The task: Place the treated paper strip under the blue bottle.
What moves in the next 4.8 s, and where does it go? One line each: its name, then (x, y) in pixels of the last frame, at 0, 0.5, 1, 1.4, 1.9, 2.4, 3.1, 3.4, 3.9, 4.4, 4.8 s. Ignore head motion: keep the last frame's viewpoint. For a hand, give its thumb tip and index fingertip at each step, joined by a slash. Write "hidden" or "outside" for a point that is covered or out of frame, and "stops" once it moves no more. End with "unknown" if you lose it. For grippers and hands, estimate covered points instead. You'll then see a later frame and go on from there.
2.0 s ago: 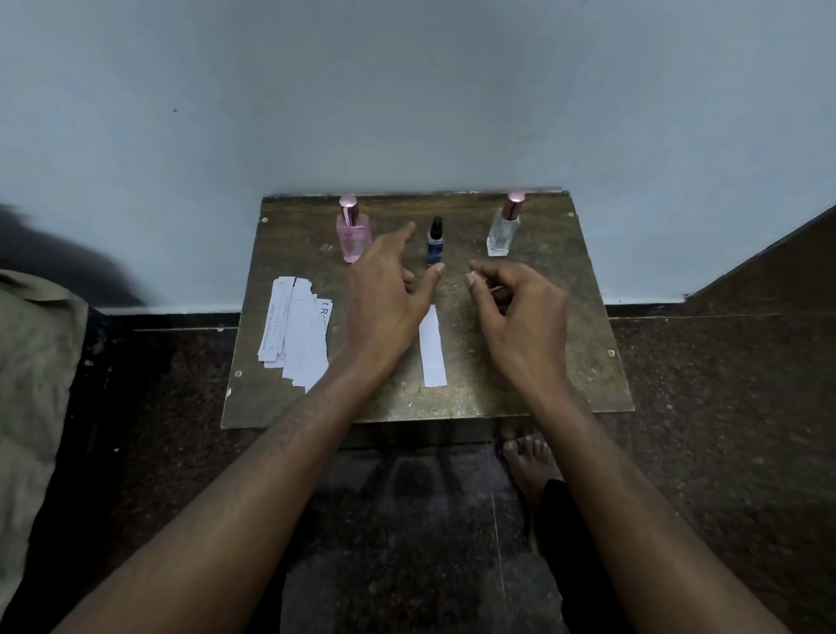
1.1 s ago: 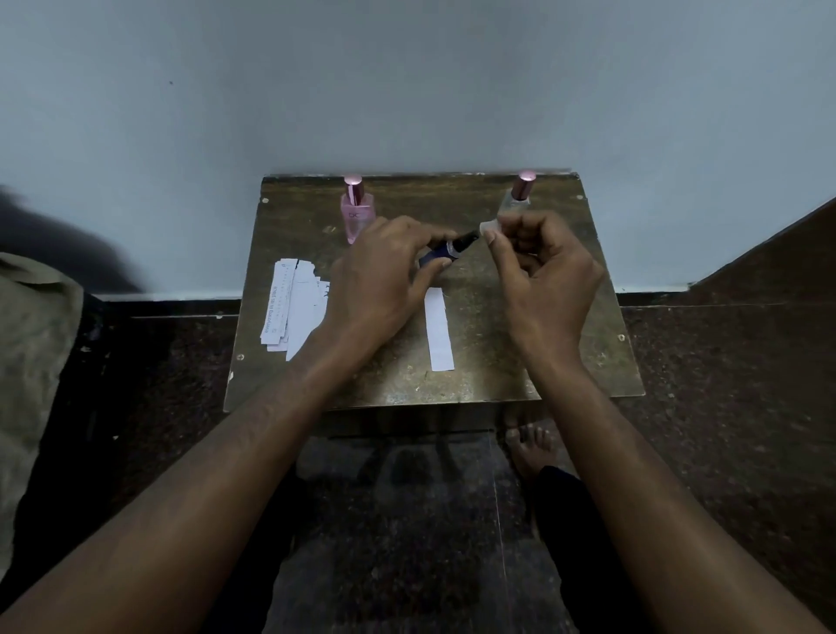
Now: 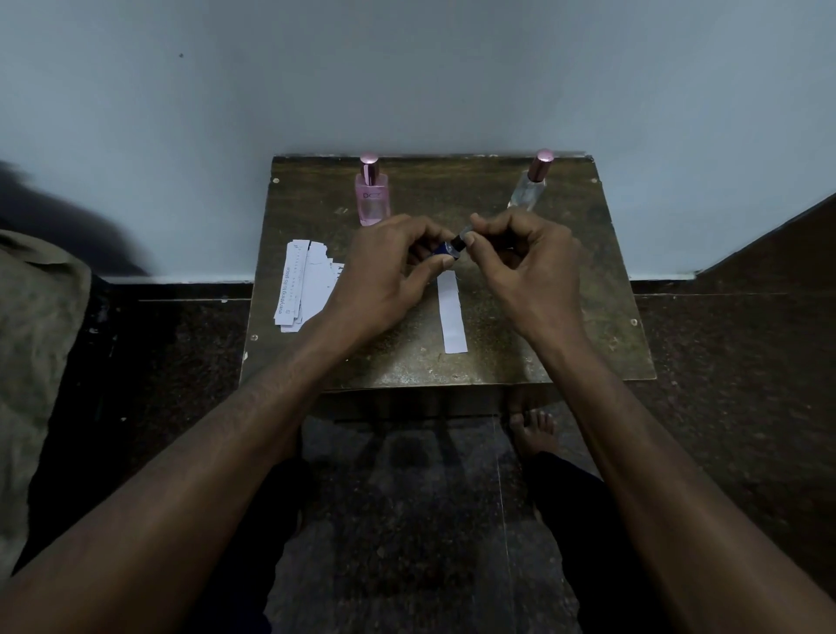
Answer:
small blue spray bottle: (445, 248) (462, 226) (492, 232) (496, 228) (498, 231) (479, 208) (459, 201) stops
small clear plastic cap: (466, 235) (472, 196) (506, 204) (512, 197) (514, 199) (492, 177) (466, 177) (459, 180) stops
white paper strip: (451, 312) (451, 312) (453, 312) (452, 277) (452, 253) stops
left hand: (446, 259)/(448, 241) (459, 236)/(457, 206) (453, 307)/(442, 268) (448, 269)/(444, 232) (445, 247)/(442, 210) (444, 249)/(436, 218) (440, 261)/(441, 229) (440, 261)/(441, 228) (442, 260)/(443, 226) (418, 290)/(421, 265) (345, 355)/(348, 335)
right hand: (471, 237)/(474, 230) (458, 255)/(463, 234) (490, 251)/(496, 229) (488, 246)/(497, 230) (492, 249)/(500, 232) (476, 224)/(484, 202) (460, 221)/(464, 196) (457, 221)/(461, 199) (459, 223)/(471, 199) (464, 281)/(470, 253) (393, 378)/(400, 340)

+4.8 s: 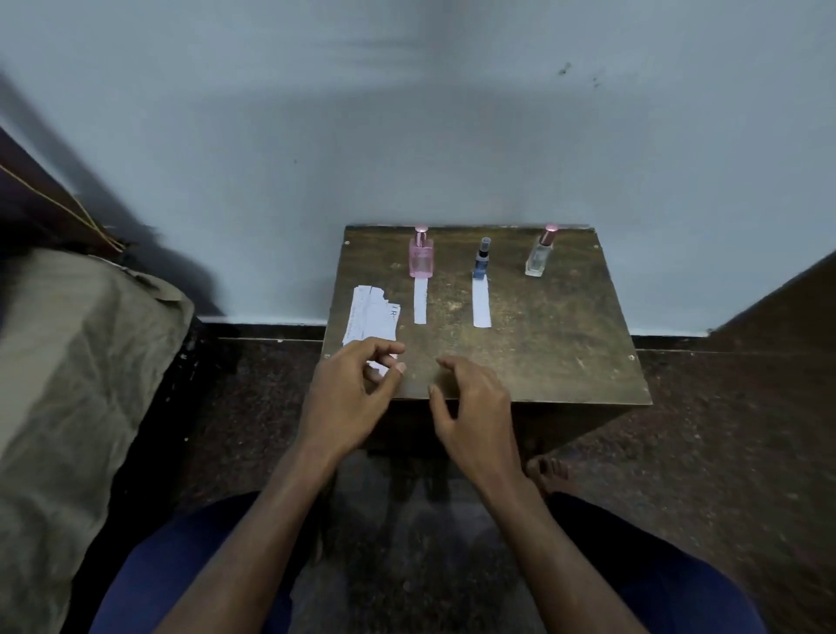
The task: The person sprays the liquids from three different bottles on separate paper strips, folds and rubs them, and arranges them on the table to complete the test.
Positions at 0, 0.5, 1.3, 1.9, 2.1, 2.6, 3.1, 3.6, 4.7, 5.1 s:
white paper strip: hidden hidden (386, 335) (387, 341) (387, 339) (394, 329) (397, 332) (405, 346) (487, 298) (438, 343)
white paper strip: hidden hidden hidden (369, 349) (376, 350) (385, 341) (389, 355) (390, 356) (385, 349) (377, 340)
left hand: (400, 366)/(403, 351) (359, 323)/(355, 314) (370, 329)/(364, 328) (383, 311)/(378, 307) (378, 309)/(375, 304) (372, 309)/(389, 308) (386, 324)/(387, 298) (390, 332)/(390, 305) (391, 327)/(388, 331) (381, 310)/(374, 311)
right hand: (433, 388)/(440, 359) (375, 364)/(390, 327) (385, 344)/(393, 321) (391, 351)/(395, 337) (393, 344)/(396, 340) (402, 335)/(403, 328) (410, 351)/(394, 321) (396, 344)/(399, 329) (472, 290)/(472, 291) (426, 330)/(427, 330)

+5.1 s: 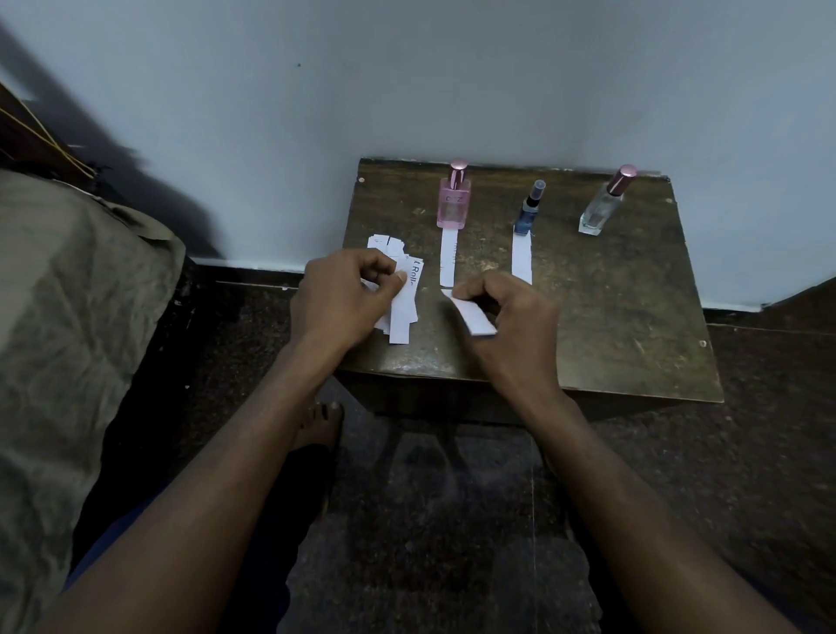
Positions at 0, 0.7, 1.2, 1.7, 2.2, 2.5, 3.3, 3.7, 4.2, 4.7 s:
white paper strip: (472, 314) (478, 315) (490, 326) (520, 336) (538, 337) (546, 337) (543, 343) (547, 340) (557, 350) (552, 345)
white paper strip: (400, 311) (413, 295) stops
left hand: (402, 268)/(394, 269) (437, 249)/(433, 258) (482, 284)/(475, 289) (515, 298)/(510, 300) (528, 296)/(527, 298) (542, 301)/(531, 307) (538, 302)/(527, 309) (535, 304)/(529, 310) (545, 307)/(540, 312) (548, 305)/(545, 304)
right hand: (458, 297)/(460, 297) (466, 300)/(471, 292) (503, 309)/(494, 297) (518, 312)/(521, 308) (544, 309)/(539, 315) (554, 305)/(551, 308) (541, 300)/(539, 306) (560, 289)/(548, 307) (555, 304)/(565, 303) (555, 303)/(560, 307)

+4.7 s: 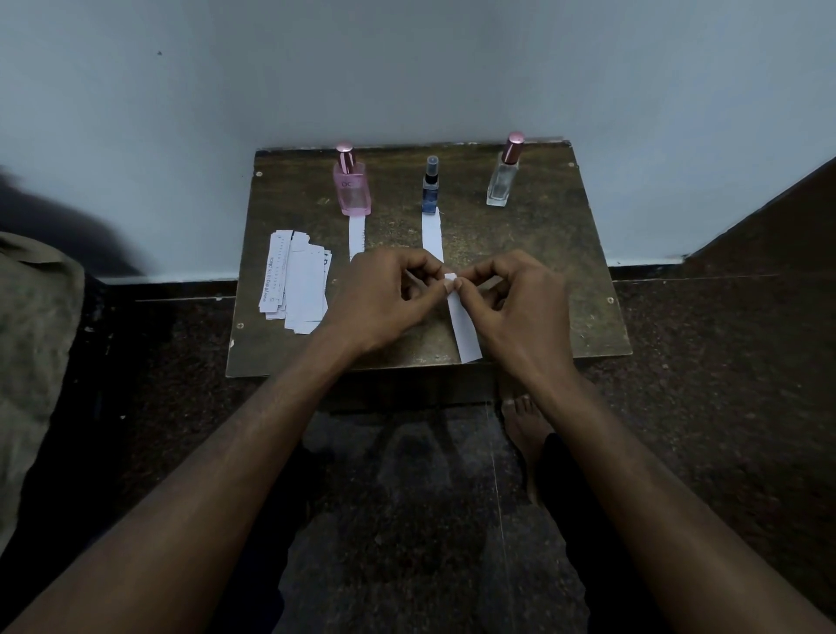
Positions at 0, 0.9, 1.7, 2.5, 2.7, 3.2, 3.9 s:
white paper strip: (462, 322) (434, 325) (432, 332) (446, 302) (448, 302) (455, 323) (501, 301)
left hand: (452, 281)/(450, 281) (454, 285)/(443, 277) (455, 290)/(444, 284) (446, 275)/(445, 277) (448, 275)/(442, 278) (457, 284)/(450, 292) (474, 288)/(471, 280)
right hand: (459, 278)/(466, 282) (456, 275)/(466, 285) (455, 290)/(467, 307) (433, 372)/(458, 361) (447, 329)/(486, 342) (470, 270)/(466, 278) (492, 244)/(500, 263)

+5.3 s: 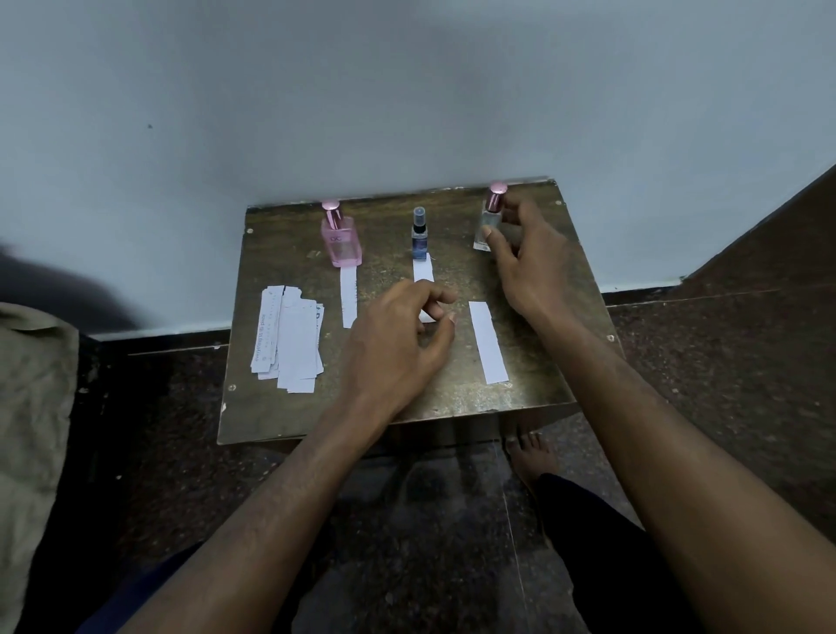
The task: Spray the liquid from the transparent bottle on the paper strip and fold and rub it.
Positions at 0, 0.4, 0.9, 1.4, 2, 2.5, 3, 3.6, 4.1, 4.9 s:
white paper strip: (487, 341) (487, 341) (487, 341) (487, 341) (487, 341) (487, 341) (487, 341) (487, 341) (519, 355) (522, 356)
transparent glass spray bottle: (487, 229) (457, 267) (434, 297) (442, 301) (445, 299) (447, 298) (527, 346) (557, 357) (575, 351) (569, 349)
metallic pink bottle cap: (495, 197) (473, 224) (441, 255) (468, 246) (550, 279) (544, 282) stops
left hand: (448, 313)/(451, 300) (428, 300)/(422, 266) (440, 304)/(432, 278) (444, 320)/(437, 295) (446, 317)/(436, 291) (451, 316)/(438, 291) (511, 362)/(520, 348) (485, 321)/(469, 289) (491, 323)/(472, 298) (491, 323)/(465, 295)
right hand: (492, 226)/(501, 197) (464, 258)/(469, 241) (437, 295)/(441, 270) (464, 257)/(463, 246) (537, 284)/(547, 282) (539, 273)/(569, 248) (515, 323)/(500, 311) (558, 325)/(528, 305) (566, 317)/(543, 286) (565, 317)/(538, 295)

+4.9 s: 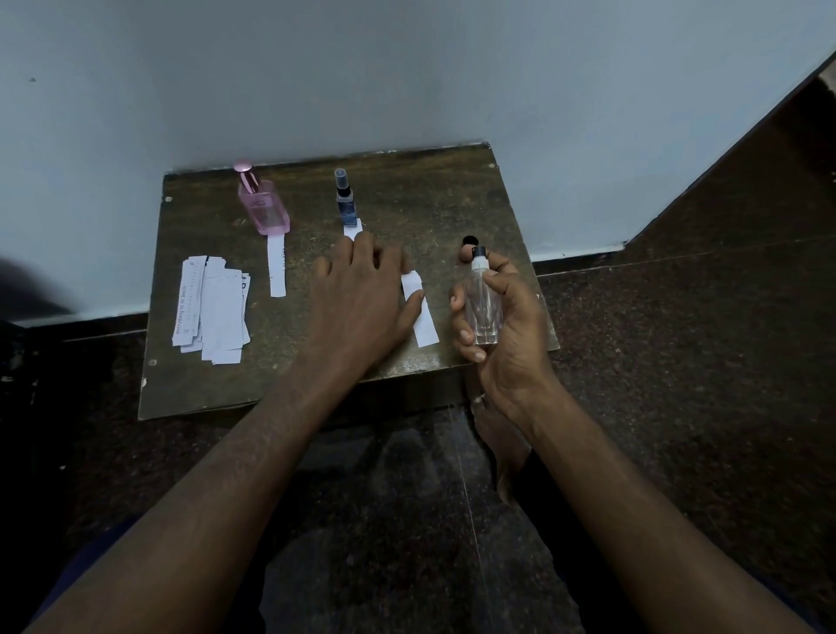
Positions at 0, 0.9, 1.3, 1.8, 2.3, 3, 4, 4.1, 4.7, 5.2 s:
white paper strip: (421, 309) (368, 383) outside hidden outside outside outside outside outside outside
transparent glass spray bottle: (483, 305) (458, 299) (413, 383) (384, 424) (358, 391) (335, 410) (349, 412) (358, 410) (386, 401) (409, 405)
left hand: (420, 285)/(395, 260) (392, 297)/(390, 303) (309, 342)/(314, 345) (222, 421)/(229, 412) (195, 370)/(204, 362) (214, 377)/(215, 368) (205, 373)/(208, 365) stops
right hand: (485, 275)/(463, 256) (406, 295)/(431, 284) (338, 390)/(360, 367) (314, 434)/(335, 417) (344, 394)/(342, 330) (329, 399)/(318, 368) (345, 402)/(329, 376) (359, 403)/(343, 378) (387, 392)/(374, 371) (412, 396)/(401, 379)

